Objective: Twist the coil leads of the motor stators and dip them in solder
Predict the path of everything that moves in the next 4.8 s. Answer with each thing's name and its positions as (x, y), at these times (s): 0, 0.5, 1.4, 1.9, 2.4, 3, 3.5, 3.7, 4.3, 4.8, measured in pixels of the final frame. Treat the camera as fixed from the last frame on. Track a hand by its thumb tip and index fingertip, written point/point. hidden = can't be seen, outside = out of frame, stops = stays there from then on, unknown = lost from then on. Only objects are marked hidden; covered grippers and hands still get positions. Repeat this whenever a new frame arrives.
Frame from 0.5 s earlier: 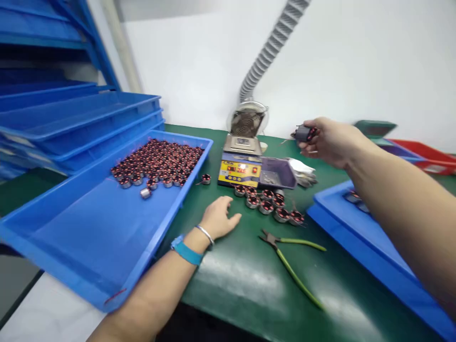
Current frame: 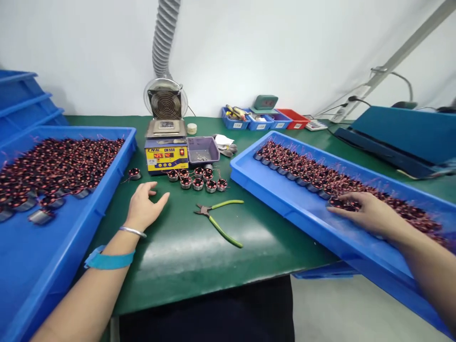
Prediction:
copper-wound motor stator: (135, 174) (133, 173) (190, 219) (190, 225) (188, 237) stops
green-handled cutting pliers: (217, 216) (217, 216) (217, 216) (217, 216) (222, 210) (243, 221) stops
left hand: (167, 191)/(158, 184) (147, 187)/(139, 174) (185, 229)/(185, 209) (194, 213)/(186, 222) (186, 228)/(177, 227) (191, 219)/(187, 219) (194, 217)/(187, 218) (193, 217)/(186, 218) (193, 217)/(186, 218) (194, 222)/(188, 219)
right hand: (324, 202)/(336, 199) (298, 200)/(299, 188) (202, 229)/(203, 211) (183, 231)/(188, 223) (212, 230)/(222, 214) (184, 219)/(187, 206) (191, 218)/(186, 208) (190, 218)/(186, 207) (191, 217)/(186, 208) (190, 221)/(188, 214)

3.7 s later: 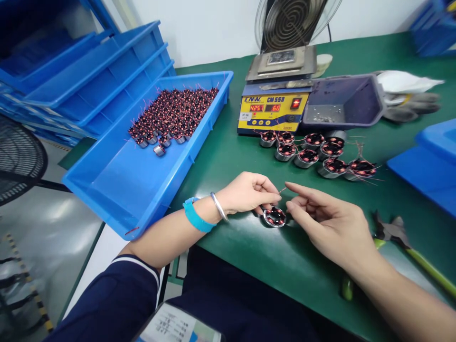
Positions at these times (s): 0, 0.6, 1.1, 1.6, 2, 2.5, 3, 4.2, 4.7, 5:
copper-wound motor stator: (274, 217) (274, 216) (273, 219) (274, 220) (276, 223) (281, 226) (280, 226) (281, 224) stops
left hand: (287, 200)/(277, 198) (287, 200)/(277, 198) (288, 207)/(279, 201) (281, 203)/(278, 195) (290, 211)/(284, 204) (292, 222)/(283, 209) (287, 211)/(282, 198) (298, 199)/(286, 203) (290, 198)/(286, 202) (298, 200)/(287, 203)
right hand: (286, 202)/(279, 185) (289, 202)/(281, 186) (287, 205)/(284, 194) (291, 205)/(283, 197) (292, 203)/(282, 200) (292, 201)/(284, 199) (290, 204)/(288, 205) (297, 197)/(295, 200) (294, 196)/(292, 201) (298, 196)/(289, 199)

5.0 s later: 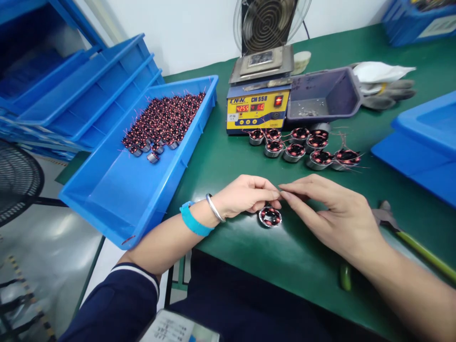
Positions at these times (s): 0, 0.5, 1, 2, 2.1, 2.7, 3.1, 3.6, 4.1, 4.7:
copper-wound motor stator: (270, 217) (267, 216) (268, 215) (264, 224) (264, 222) (263, 223) stops
left hand: (287, 194)/(277, 199) (285, 197)/(275, 197) (283, 196)/(274, 196) (279, 206)/(275, 207) (278, 206)/(275, 208) (278, 207)/(274, 208) (275, 207)/(273, 208) (278, 208)/(274, 208) (275, 208)/(274, 208) (274, 211)/(274, 209)
right hand: (286, 190)/(277, 194) (288, 188)/(284, 192) (285, 195)/(275, 192) (274, 200)/(284, 217) (276, 205)/(278, 207) (285, 208)/(276, 211) (277, 206)/(278, 209) (272, 205)/(280, 219) (282, 207)/(278, 212) (293, 204)/(289, 208)

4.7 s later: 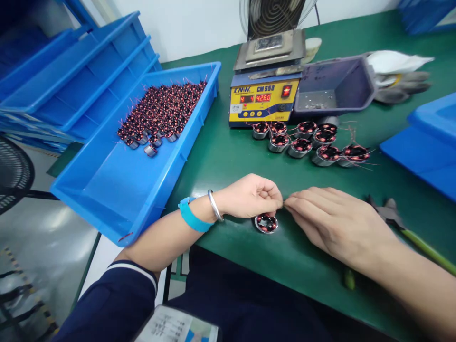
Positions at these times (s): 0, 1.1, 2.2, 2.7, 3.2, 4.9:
copper-wound motor stator: (266, 223) (289, 208) (300, 157) outside outside outside
left hand: (278, 208)/(279, 206) (290, 197)/(282, 185) (261, 141)/(250, 156) (275, 196)/(268, 179) (274, 201)/(267, 186) (274, 200)/(269, 181)
right hand: (299, 201)/(294, 205) (269, 220)/(277, 207) (282, 168)/(294, 155) outside outside (283, 8)/(294, 10)

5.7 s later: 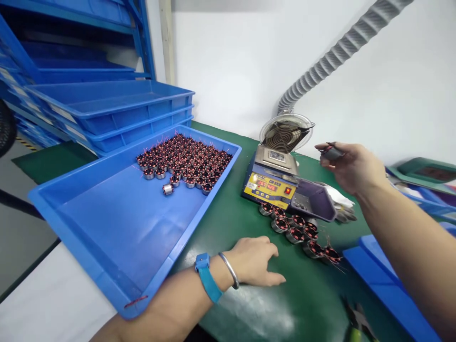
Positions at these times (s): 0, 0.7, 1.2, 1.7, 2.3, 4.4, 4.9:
copper-wound motor stator: (333, 164) (392, 193) outside (343, 163) (303, 139) hidden hidden
left hand: (284, 282)/(276, 256) (283, 263)/(271, 249) (280, 252)/(271, 244) (280, 250)/(270, 242) (282, 250)/(271, 241) (278, 246)/(269, 235) (274, 238)/(264, 228)

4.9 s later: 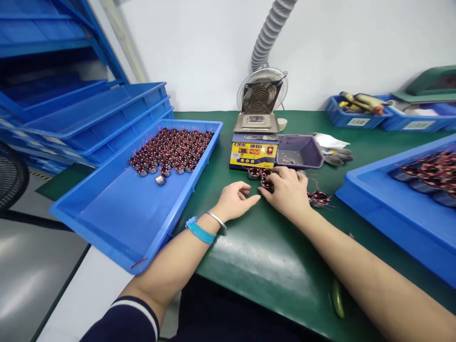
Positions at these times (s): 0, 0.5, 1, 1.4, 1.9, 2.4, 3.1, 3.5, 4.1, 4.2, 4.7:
copper-wound motor stator: (267, 185) (270, 228) (266, 235) (267, 234) (266, 234) (266, 237) (266, 238) (269, 242) stops
left hand: (259, 197)/(252, 190) (277, 220)/(273, 221) (244, 178)/(241, 187) (270, 221)/(267, 221) (269, 217)/(267, 217) (272, 224)/(268, 218) (275, 228)/(270, 218) (275, 230)/(273, 218) (292, 228)/(277, 227) (293, 228)/(278, 226) (291, 228)/(274, 225)
right hand: (260, 183)/(265, 182) (264, 228)/(272, 221) (256, 237)/(267, 206) (268, 219)/(270, 201) (276, 221)/(268, 208) (278, 222)/(274, 215) (279, 218)/(274, 221) (279, 222)/(272, 222) (282, 221)/(277, 222) stops

